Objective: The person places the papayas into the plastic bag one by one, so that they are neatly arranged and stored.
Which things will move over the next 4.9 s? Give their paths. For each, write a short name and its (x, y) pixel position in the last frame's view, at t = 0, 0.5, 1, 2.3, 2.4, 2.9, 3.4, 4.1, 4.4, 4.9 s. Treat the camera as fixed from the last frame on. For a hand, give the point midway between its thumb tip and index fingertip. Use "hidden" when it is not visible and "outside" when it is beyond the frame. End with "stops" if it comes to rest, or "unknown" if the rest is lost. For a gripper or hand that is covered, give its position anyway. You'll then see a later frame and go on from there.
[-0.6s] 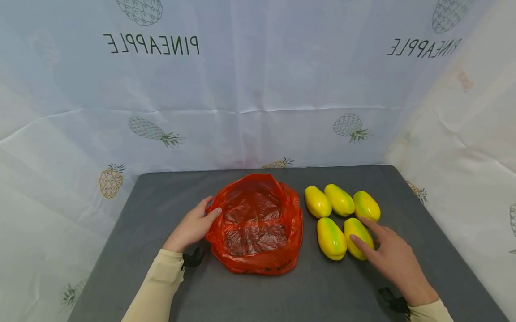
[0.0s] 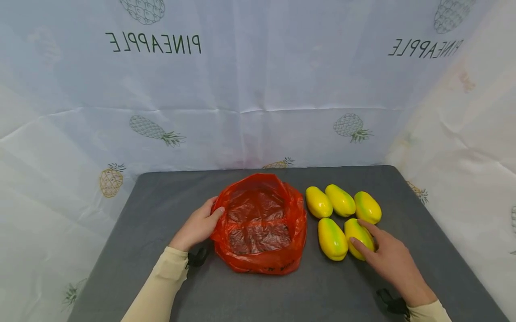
yellow papaya: (360, 239) (365, 231) (339, 212) (250, 198) (247, 198) (244, 202) (241, 202) (240, 201) (242, 202) (243, 204)
right hand: (356, 232) (364, 224) (336, 207) (244, 196) (241, 196) (239, 200) (236, 201) (235, 201) (241, 200) (324, 182)

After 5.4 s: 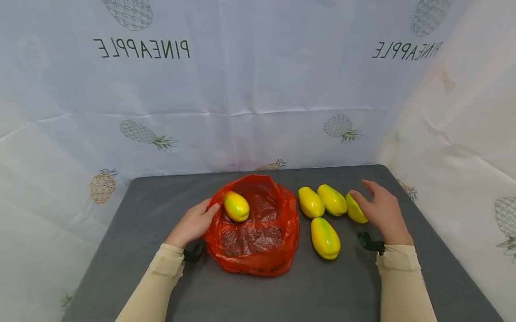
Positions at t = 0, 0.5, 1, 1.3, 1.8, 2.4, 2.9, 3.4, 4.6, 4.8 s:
yellow papaya: (356, 207) (357, 207) (356, 206) (357, 206) (362, 205) (364, 202) (353, 197) (287, 200) (228, 233) (229, 234)
right hand: (359, 187) (363, 194) (360, 198) (360, 198) (366, 196) (368, 193) (354, 188) (284, 195) (220, 235) (220, 236)

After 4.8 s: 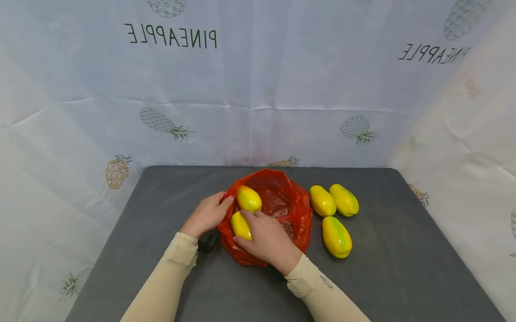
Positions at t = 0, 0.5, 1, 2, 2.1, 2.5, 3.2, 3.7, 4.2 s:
right hand: (235, 228) (233, 230) (237, 228) (355, 188) (356, 189) (354, 191) (349, 195) stops

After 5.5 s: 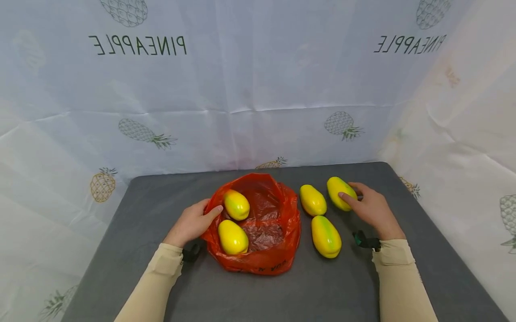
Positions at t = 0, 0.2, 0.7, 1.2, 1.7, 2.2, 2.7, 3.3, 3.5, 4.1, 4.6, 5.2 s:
yellow papaya: (342, 193) (338, 191) (302, 176) (263, 185) (254, 191) (249, 194) (249, 195) (250, 195) (254, 195) stops
left hand: (218, 208) (218, 208) (219, 207) (218, 208) (218, 209) (217, 210) (218, 208) (204, 219) (208, 222) (207, 225) stops
right hand: (346, 189) (341, 187) (304, 173) (263, 181) (254, 189) (249, 192) (251, 195) (252, 195) (264, 196) (325, 231) (324, 235) (322, 231)

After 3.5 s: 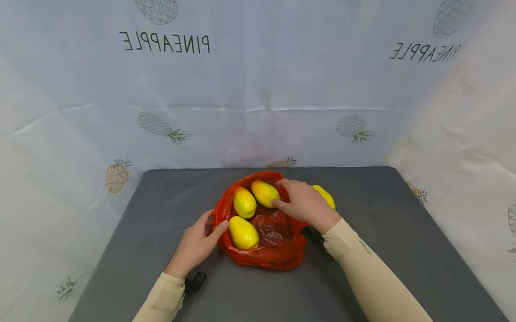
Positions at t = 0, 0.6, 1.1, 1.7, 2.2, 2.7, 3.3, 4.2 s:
yellow papaya with green streak: (334, 233) (335, 233) (332, 233) (332, 230) (311, 202) (282, 203) (269, 215) (268, 228)
right hand: (275, 195) (334, 231) (332, 235) (331, 231) (311, 202) (279, 203) (267, 216) (266, 228)

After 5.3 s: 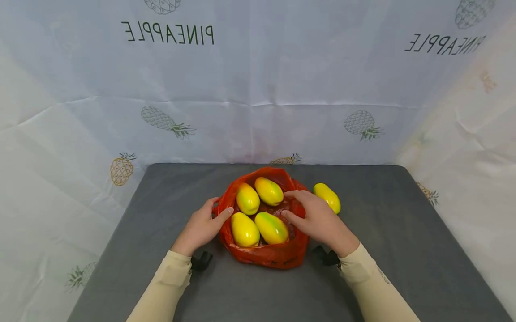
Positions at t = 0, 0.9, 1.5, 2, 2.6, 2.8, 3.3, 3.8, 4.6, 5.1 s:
yellow papaya: (328, 197) (326, 199) (326, 198) (325, 196) (328, 195) (328, 194) (324, 192) (300, 193) (276, 201) (274, 202)
right hand: (284, 207) (327, 190) (325, 194) (324, 195) (326, 193) (327, 192) (321, 188) (295, 191) (272, 200) (271, 201)

